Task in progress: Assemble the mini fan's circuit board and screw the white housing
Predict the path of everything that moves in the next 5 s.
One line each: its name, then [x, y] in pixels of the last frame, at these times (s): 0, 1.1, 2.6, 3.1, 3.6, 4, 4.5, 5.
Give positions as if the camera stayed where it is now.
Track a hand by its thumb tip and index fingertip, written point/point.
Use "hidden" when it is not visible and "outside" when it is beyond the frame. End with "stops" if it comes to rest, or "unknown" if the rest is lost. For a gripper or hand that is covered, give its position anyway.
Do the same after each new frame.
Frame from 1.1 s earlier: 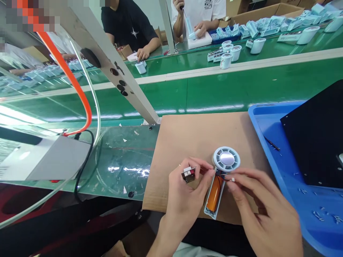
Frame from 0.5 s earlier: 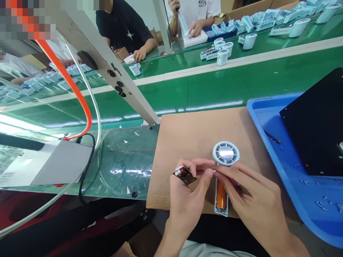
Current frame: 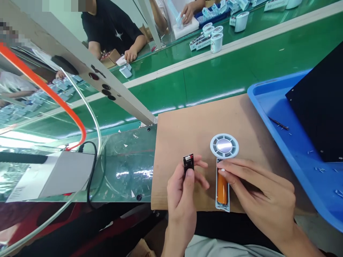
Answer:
pale blue mini fan with orange battery: [223, 166] [225, 164] [229, 170] [233, 169] [226, 168] [222, 162] [220, 160] [217, 163]
narrow black circuit board: [189, 164] [205, 172] [200, 174] [198, 175] [197, 171] [201, 177] [201, 176] [203, 180]
left hand: [190, 165]/[200, 160] [203, 172]/[209, 167] [195, 176]/[203, 165] [192, 176]/[203, 164] [192, 174]/[204, 164] [199, 177]/[203, 176] [203, 177]/[202, 177] [206, 180]/[203, 183]
right hand: [227, 169]/[220, 169] [223, 171]/[223, 175] [236, 172]/[240, 170] [238, 169]/[244, 169] [221, 177]/[219, 180] [213, 171]/[215, 180] [216, 172]/[212, 176] [222, 175]/[209, 178]

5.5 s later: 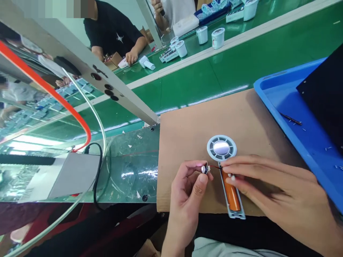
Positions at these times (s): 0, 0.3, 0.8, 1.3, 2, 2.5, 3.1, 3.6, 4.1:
pale blue mini fan with orange battery: [227, 170] [221, 170] [219, 171] [220, 168] [221, 164] [222, 167] [220, 174] [219, 175] hidden
narrow black circuit board: [205, 170] [202, 171] [199, 169] [198, 170] [200, 172] [202, 179] [199, 171] stops
left hand: [204, 172]/[204, 166] [200, 175]/[201, 166] [195, 170]/[203, 167] [197, 169]/[204, 169] [202, 173]/[205, 175] [206, 182]/[204, 181] [198, 172]/[205, 170] [195, 167]/[203, 167] [195, 170]/[201, 167]
right hand: [231, 172]/[225, 170] [240, 164]/[236, 160] [225, 160]/[227, 160] unknown

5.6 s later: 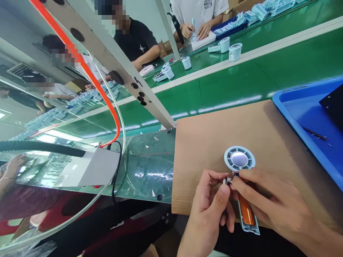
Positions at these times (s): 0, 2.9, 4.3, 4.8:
pale blue mini fan with orange battery: [242, 175] [235, 179] [271, 167] [281, 172]
narrow black circuit board: [225, 182] [225, 195] [315, 181] [315, 175]
left hand: [226, 183]/[226, 185] [244, 201]/[235, 198] [277, 169]/[279, 170] [281, 172]/[279, 172]
right hand: [234, 187]/[231, 181] [243, 182]/[241, 186] [308, 168]/[310, 184] unknown

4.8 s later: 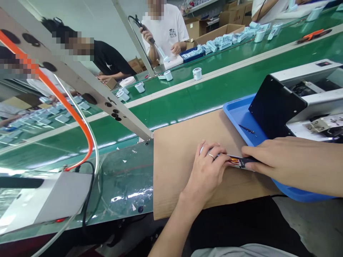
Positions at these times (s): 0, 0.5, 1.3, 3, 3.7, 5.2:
narrow black circuit board: [245, 157] [242, 152] hidden [248, 157] [244, 157] [247, 168]
left hand: [229, 160]/[230, 161] [225, 162]/[230, 167] [223, 163]/[228, 162] [215, 165]/[227, 164] [217, 167]/[229, 163] [226, 162]/[222, 153]

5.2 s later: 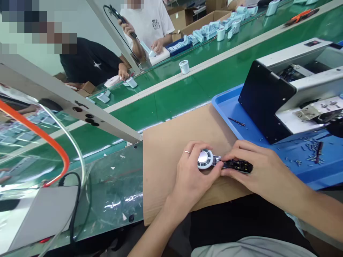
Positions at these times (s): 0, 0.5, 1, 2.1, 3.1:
pale blue mini fan with orange battery: [217, 161] [210, 162] [211, 165] stops
narrow black circuit board: [237, 166] [225, 168] [223, 179] stops
left hand: [217, 161]/[212, 151] [208, 163]/[200, 143] [211, 167]/[194, 138] stops
right hand: [228, 159]/[226, 162] [236, 170]/[240, 179] [218, 171]/[226, 175] [212, 164]/[222, 173] [213, 166]/[223, 175]

